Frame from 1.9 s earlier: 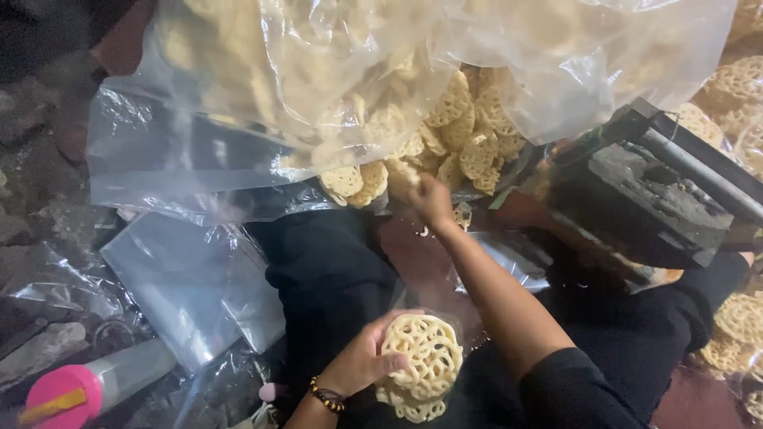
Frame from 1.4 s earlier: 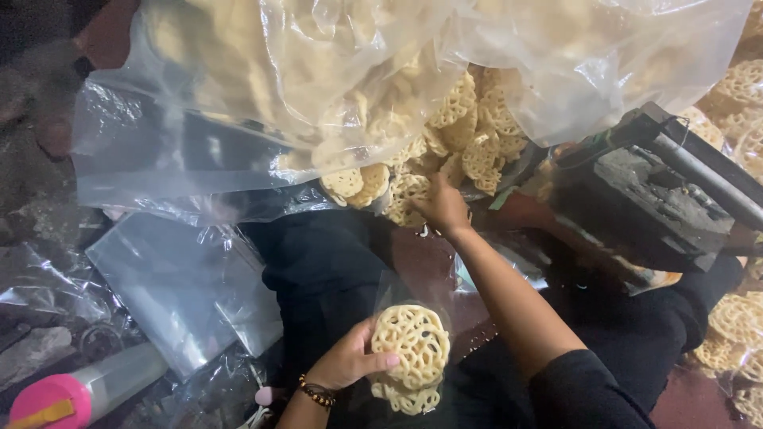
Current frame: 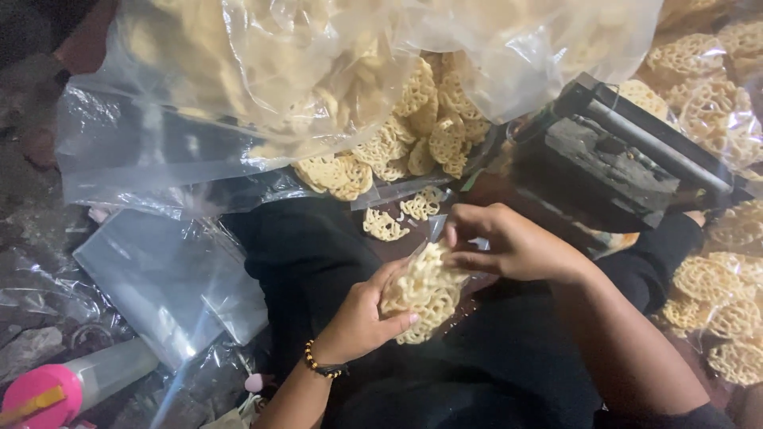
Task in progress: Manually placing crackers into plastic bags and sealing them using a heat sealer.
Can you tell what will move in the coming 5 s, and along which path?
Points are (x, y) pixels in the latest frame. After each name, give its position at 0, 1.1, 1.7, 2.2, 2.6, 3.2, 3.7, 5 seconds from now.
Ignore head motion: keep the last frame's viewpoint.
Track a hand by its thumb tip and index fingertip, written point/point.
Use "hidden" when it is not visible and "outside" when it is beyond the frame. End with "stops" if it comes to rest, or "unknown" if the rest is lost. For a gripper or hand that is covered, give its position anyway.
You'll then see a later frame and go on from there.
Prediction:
small clear cracker bag: (423, 292) (457, 354) (468, 321) (476, 350) (468, 365) (487, 376) (484, 320) (508, 336)
lattice cracker piece: (434, 260) (498, 321) (517, 271) (508, 304) (482, 313) (508, 317) (507, 257) hidden
left hand: (410, 321)/(414, 262) (473, 358)/(468, 291) (452, 342)/(467, 278) (459, 363)/(474, 306) (466, 330)/(479, 312) (478, 407)/(482, 289) (488, 334)/(476, 269) (509, 292)/(520, 265)
right hand: (452, 265)/(457, 253) (500, 312)/(491, 298) (538, 289)/(524, 250) (538, 319)/(507, 288) (504, 346)/(503, 329) (522, 341)/(516, 318) (521, 290)/(519, 280) (574, 303)/(555, 299)

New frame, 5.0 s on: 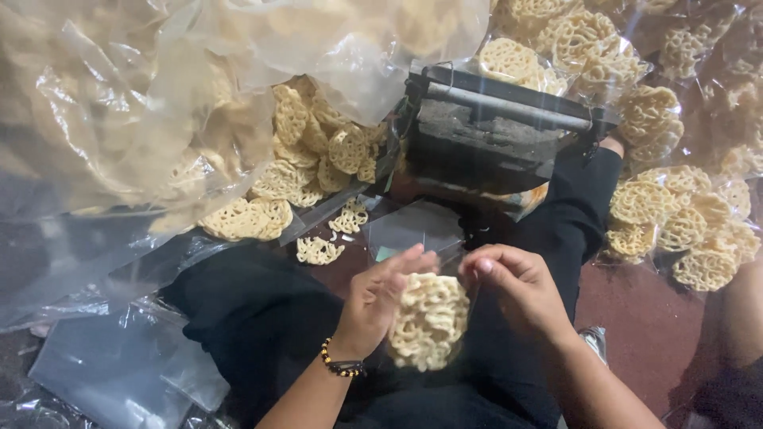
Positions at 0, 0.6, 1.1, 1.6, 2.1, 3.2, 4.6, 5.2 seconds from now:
small clear cracker bag: (427, 318) (460, 253) (501, 198) (482, 182) (481, 204) hidden hidden hidden
small clear cracker bag: hidden hidden hidden hidden hidden hidden (379, 305) (368, 322)
left hand: (403, 280)/(420, 248) (424, 233)/(436, 232) (479, 161)/(477, 165) (461, 114)/(459, 119) (471, 149)/(472, 153) (414, 293)/(408, 260) (369, 262)/(376, 256) (332, 308)/(342, 273)
right hand: (482, 264)/(467, 267) (526, 257)/(514, 247) (563, 169)/(550, 165) (546, 134)/(542, 141) (542, 166)/(552, 148) (637, 171)/(618, 118) (373, 290)/(371, 291) (352, 285)/(355, 284)

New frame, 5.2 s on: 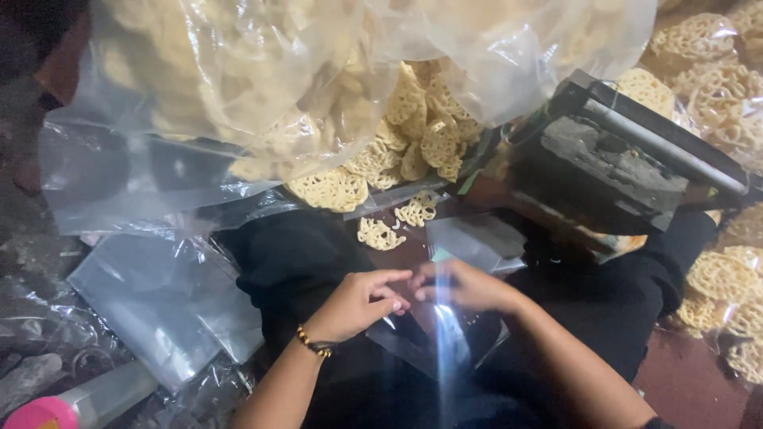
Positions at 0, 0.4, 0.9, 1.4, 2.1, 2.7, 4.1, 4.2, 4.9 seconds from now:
small clear cracker bag: (427, 331) (388, 283) (382, 312) (402, 264) (430, 281) (431, 291) (444, 312) (445, 327) (438, 323)
stack of round lattice crackers: hidden (430, 163) (420, 162) (432, 232) (477, 235) (457, 287) (460, 263) (462, 266) (490, 280)
left hand: (394, 307)/(410, 273) (342, 283)/(350, 272) (315, 294)/(328, 287) (364, 271)/(373, 260) (403, 276)/(406, 264) (398, 264)/(412, 256) (437, 304)/(443, 288) (434, 303)/(442, 264) (421, 339)/(431, 283)
right hand: (418, 288)/(420, 289) (434, 158)/(450, 122) (432, 169)/(428, 155) (468, 248)/(453, 225) (492, 260)/(488, 228) (472, 325)/(471, 271) (474, 286)/(472, 257) (469, 289)/(467, 262) (512, 277)/(505, 274)

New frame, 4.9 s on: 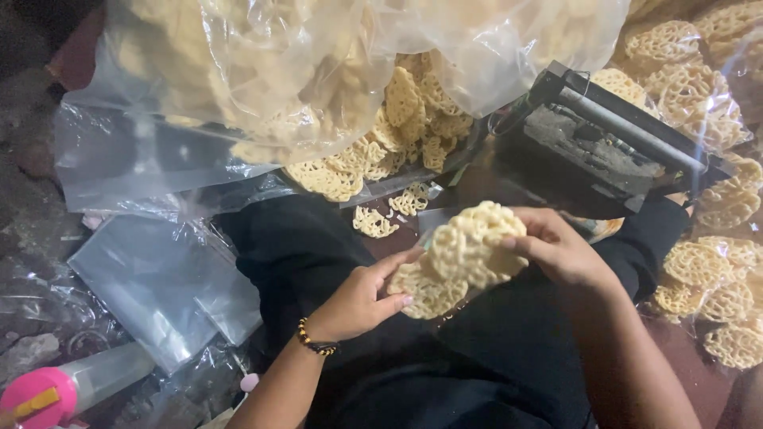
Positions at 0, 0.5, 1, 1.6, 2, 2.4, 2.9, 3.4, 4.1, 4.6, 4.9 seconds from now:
small clear cracker bag: (429, 288) (432, 316) (396, 332) (371, 301) (393, 276) (414, 321) (432, 334) (443, 344) (445, 343) (450, 357) (462, 341)
stack of round lattice crackers: (478, 244) (437, 287) (401, 321) (371, 301) (388, 282) (415, 322) (434, 332) (446, 340) hidden hidden hidden
broken lattice cracker piece: (409, 199) (409, 199) (409, 199) (404, 196) (413, 222) (419, 263) (457, 281) (472, 274) (448, 294) (451, 311) hidden
left hand: (412, 303)/(423, 252) (424, 299)/(427, 279) (399, 322)/(403, 273) (360, 336)/(358, 276) (375, 308)/(373, 252) (405, 331)/(415, 282) (437, 326)/(445, 288) (439, 348)/(450, 313) (448, 326)/(454, 300) (455, 326)/(464, 304) (464, 320)/(475, 284)
right hand: (498, 240)/(492, 239) (446, 274)/(436, 254) (408, 306)/(406, 295) (407, 204)/(404, 193) (429, 236)/(410, 199) (450, 268)/(437, 254) (474, 287)/(455, 272) (508, 272)/(486, 276) (488, 334)/(470, 299) (488, 334)/(482, 322) (512, 311)/(514, 288)

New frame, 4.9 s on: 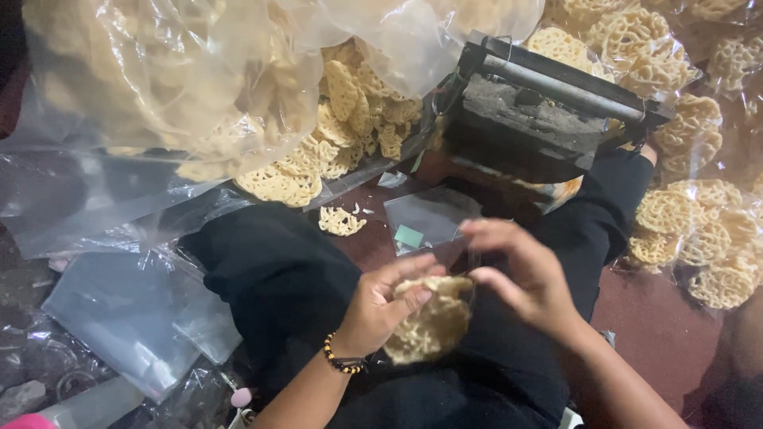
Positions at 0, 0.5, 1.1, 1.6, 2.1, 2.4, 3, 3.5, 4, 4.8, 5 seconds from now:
small clear cracker bag: (427, 318) (437, 335) (452, 320) (472, 272) (530, 221) (535, 188) (523, 174) (531, 184) (535, 260) (560, 361) (574, 357)
left hand: (428, 298)/(434, 261) (447, 287)/(453, 285) (445, 278)/(449, 255) (437, 250)/(438, 245) (488, 200)/(502, 197) (518, 121)/(512, 127) (508, 104)/(504, 108) (516, 120)/(513, 128) (521, 227)/(529, 224) (566, 348)/(587, 345) (551, 349)/(553, 340)
right hand: (470, 281)/(467, 258) (469, 288)/(459, 277) (507, 278)/(489, 275) (531, 274)/(534, 271) (571, 232)/(568, 222) (605, 145)/(603, 141) (596, 135)/(593, 141) (599, 152)/(599, 150) (569, 252)/(566, 248) (555, 322)/(536, 328) (545, 346)/(518, 327)

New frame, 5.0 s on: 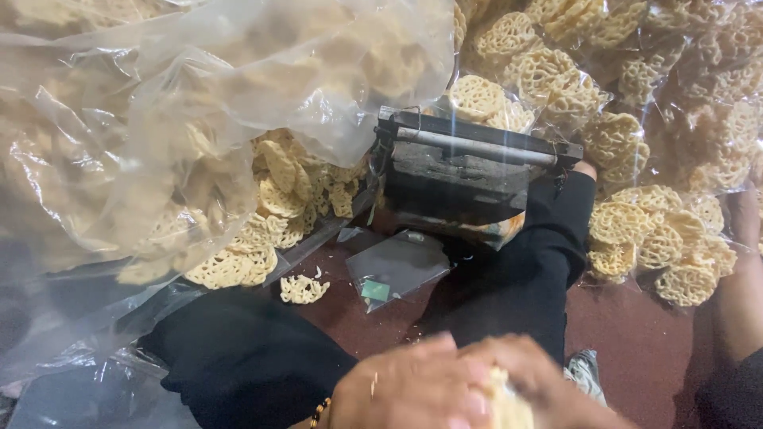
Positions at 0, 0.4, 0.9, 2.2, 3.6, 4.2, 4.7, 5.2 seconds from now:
small clear cracker bag: hidden (400, 255) (396, 257) (390, 261) (313, 340) (311, 368) (354, 340) (357, 353)
round lattice cracker: hidden hidden hidden hidden hidden (333, 184) (342, 304) (340, 343)
left hand: (449, 419)/(454, 407) (408, 302)/(402, 269) (386, 300)/(375, 271) (376, 288)/(363, 261) (279, 346)/(287, 332) (268, 369)/(262, 349) (313, 341)/(310, 329) (342, 350)/(352, 320)
right hand: (493, 385)/(467, 369) (571, 192)/(560, 179) (603, 173)/(617, 157) (586, 169)/(586, 162) (352, 247)/(347, 236) (360, 184)/(351, 181) (371, 296)/(364, 271) (370, 352)/(351, 344)

